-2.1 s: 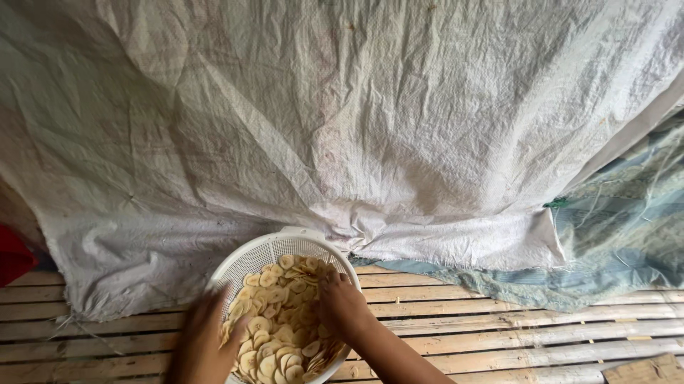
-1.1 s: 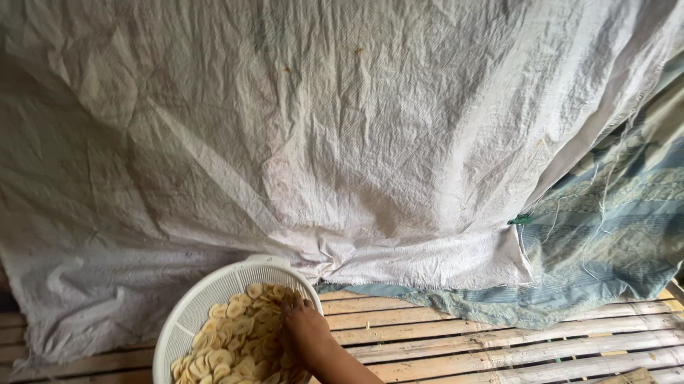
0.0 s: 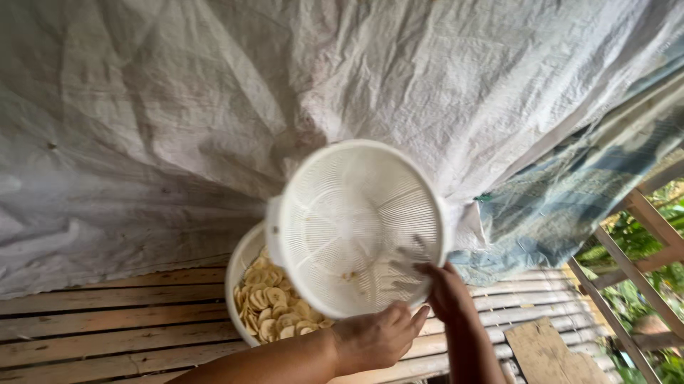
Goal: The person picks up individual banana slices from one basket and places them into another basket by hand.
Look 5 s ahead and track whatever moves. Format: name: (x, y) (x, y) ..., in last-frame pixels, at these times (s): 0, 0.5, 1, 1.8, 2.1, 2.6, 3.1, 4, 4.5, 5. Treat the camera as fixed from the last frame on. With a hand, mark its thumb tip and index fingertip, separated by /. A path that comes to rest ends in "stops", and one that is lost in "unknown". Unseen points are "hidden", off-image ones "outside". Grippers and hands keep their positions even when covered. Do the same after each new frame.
large white colander of banana slices: (299, 286) (255, 312) (222, 325) (244, 336) stops
smaller white plastic colander: (360, 231) (415, 276) (376, 295) (400, 305) stops
handful of banana slices: hidden hidden hidden hidden (291, 311) (281, 280) (301, 289) (318, 291) (315, 288) (314, 285)
round banana slice: hidden hidden hidden hidden hidden hidden hidden hidden (335, 283) (392, 307)
left hand: (398, 339)/(404, 317) (313, 348)/(339, 305) (284, 282)/(267, 258) (279, 316)/(279, 292) (295, 332)/(291, 307) (286, 281)/(288, 274) (301, 277)/(312, 281) (319, 281)/(326, 278) (318, 282)/(323, 281) (331, 287)/(330, 281)
right hand: (420, 267)/(418, 248) (465, 290)/(466, 282) (415, 267)/(434, 245) (320, 313)/(314, 286) (325, 315)/(313, 286) (317, 305)/(312, 279) (314, 296)/(306, 270) (358, 284)/(356, 264) (345, 285)/(343, 276) (336, 297)/(338, 281)

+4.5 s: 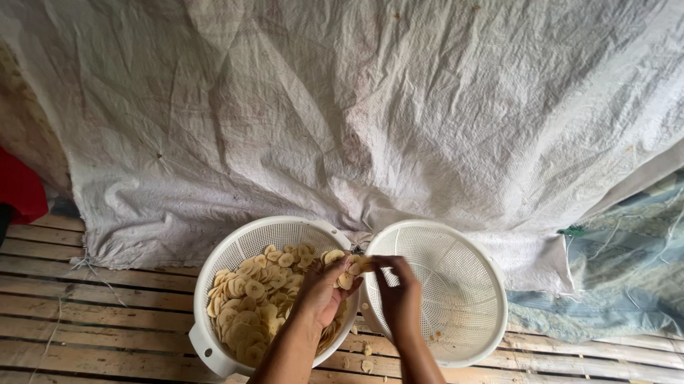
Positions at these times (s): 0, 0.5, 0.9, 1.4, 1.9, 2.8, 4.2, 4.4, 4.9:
handful of banana slices: (342, 268) (342, 264) (345, 270) (346, 272) (354, 265) (348, 260) (363, 270) (360, 274) (365, 276)
round banana slice: (364, 263) (419, 297) (419, 297) (419, 297) (419, 297) hidden hidden hidden hidden
left hand: (345, 261)/(350, 261) (358, 268)/(358, 263) (357, 265)/(357, 260) (350, 262)/(357, 261) (358, 277)/(366, 258) (357, 274)/(364, 256) (355, 263)/(367, 261) (360, 269)/(369, 270) (367, 279)/(373, 270)
right hand: (373, 268)/(372, 258) (362, 279)/(365, 264) (387, 284)/(389, 267) (409, 272)/(402, 267) (367, 290)/(369, 271) (406, 275)/(403, 263) (387, 282)/(385, 263) (372, 287)/(366, 267) (424, 269)/(419, 254)

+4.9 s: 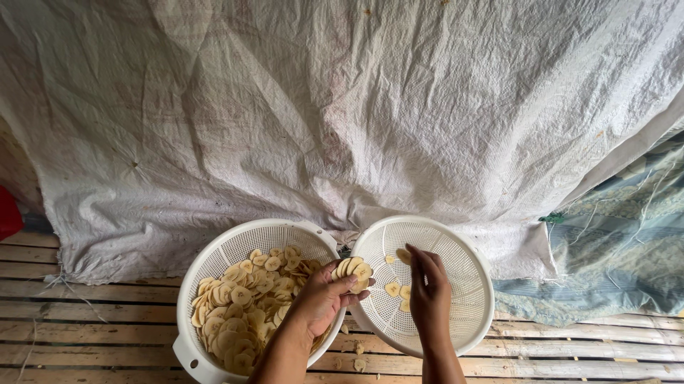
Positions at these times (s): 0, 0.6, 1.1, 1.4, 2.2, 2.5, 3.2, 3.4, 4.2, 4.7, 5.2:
handful of banana slices: (354, 273) (354, 276) (349, 268) (354, 255) (351, 250) (352, 250) (358, 256) (358, 253) (370, 266) (361, 267) hidden
left hand: (356, 276)/(362, 266) (349, 269)/(361, 267) (357, 276)/(361, 265) (363, 258)/(360, 249) (363, 254)/(364, 250) (347, 243)/(364, 244) (349, 251)/(360, 251) (350, 248)/(357, 246) (367, 258)/(368, 260) (365, 254)/(363, 260) (326, 256)/(330, 252)
right hand: (411, 262)/(406, 248) (407, 263)/(399, 251) (379, 267)/(375, 259) (390, 251)/(387, 240) (378, 263)/(379, 249) (409, 250)/(406, 241) (371, 282)/(370, 269) (355, 335)/(357, 327) (409, 257)/(406, 251) (410, 259)/(403, 255) (399, 264)/(393, 260)

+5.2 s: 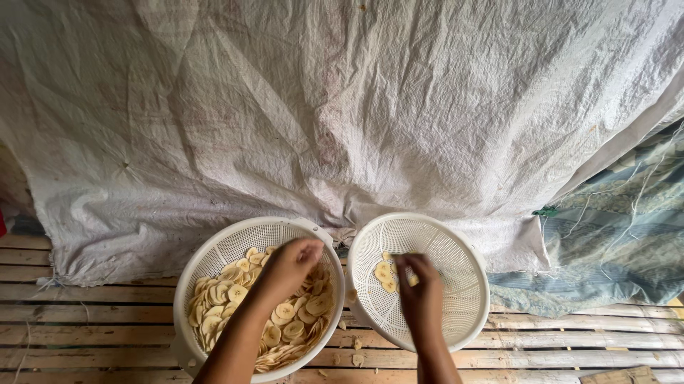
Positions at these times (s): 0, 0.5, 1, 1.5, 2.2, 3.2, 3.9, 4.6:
small stack of banana slices: hidden (319, 294) (341, 280) (341, 275) (343, 276) hidden hidden hidden
clump of banana slices: hidden hidden hidden hidden hidden hidden (316, 286) (336, 261)
left hand: (323, 255)/(327, 251) (323, 302)/(324, 289) (342, 273)/(351, 271) (337, 269)/(351, 267) (333, 269)/(346, 268) (325, 326)/(321, 312) (315, 286)/(320, 267) (326, 270)/(329, 246)
right hand: (396, 261)/(390, 257) (389, 269)/(386, 264) (357, 281)/(354, 270) (404, 266)/(399, 258) (364, 278)/(358, 271) (396, 270)/(391, 262) (330, 289)/(325, 270) (337, 283)/(340, 261)

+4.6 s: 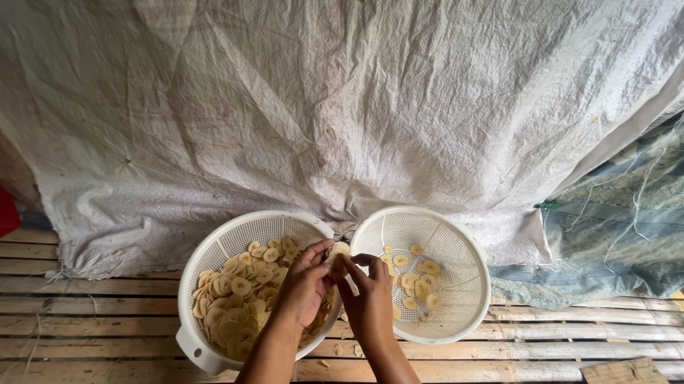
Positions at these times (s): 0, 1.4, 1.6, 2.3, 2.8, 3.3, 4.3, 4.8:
clump of banana slices: (339, 257) (343, 267) (339, 265) (349, 267) (349, 269) (346, 265) (352, 274) (352, 277)
left hand: (328, 266)/(332, 242) (333, 267)/(337, 256) (339, 274)/(342, 256) (344, 281)/(347, 257) (345, 277)/(347, 258) (341, 273)/(344, 257) (340, 270)/(349, 266) (343, 271)/(351, 268)
right hand: (339, 279)/(343, 257) (378, 266)/(379, 249) (348, 280)/(346, 258) (366, 268)/(363, 260) (373, 271)/(374, 253) (398, 258)/(397, 248) (361, 276)/(361, 266) (359, 281)/(359, 272)

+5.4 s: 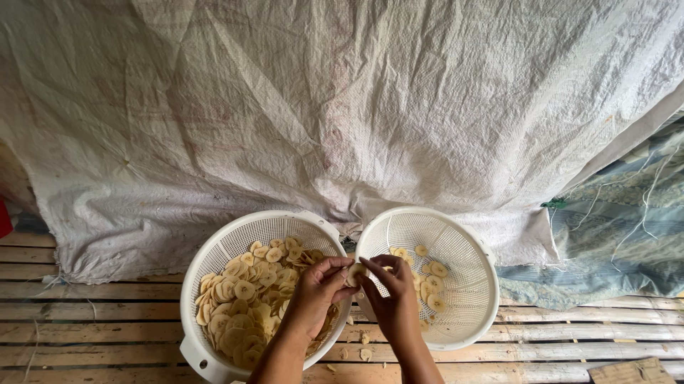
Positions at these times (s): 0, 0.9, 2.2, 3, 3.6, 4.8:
small stack of banana slices: hidden hidden (310, 271) (342, 281) (328, 279) hidden
left hand: (345, 271)/(354, 265) (345, 271)/(347, 267) (309, 266)/(321, 260) (331, 280)/(345, 271) (322, 273)/(335, 264) (288, 324)/(300, 319)
right hand: (362, 280)/(362, 259) (379, 274)/(374, 267) (353, 289)/(349, 273) (367, 277)/(359, 274) (377, 265)/(375, 252) (406, 269)/(400, 261)

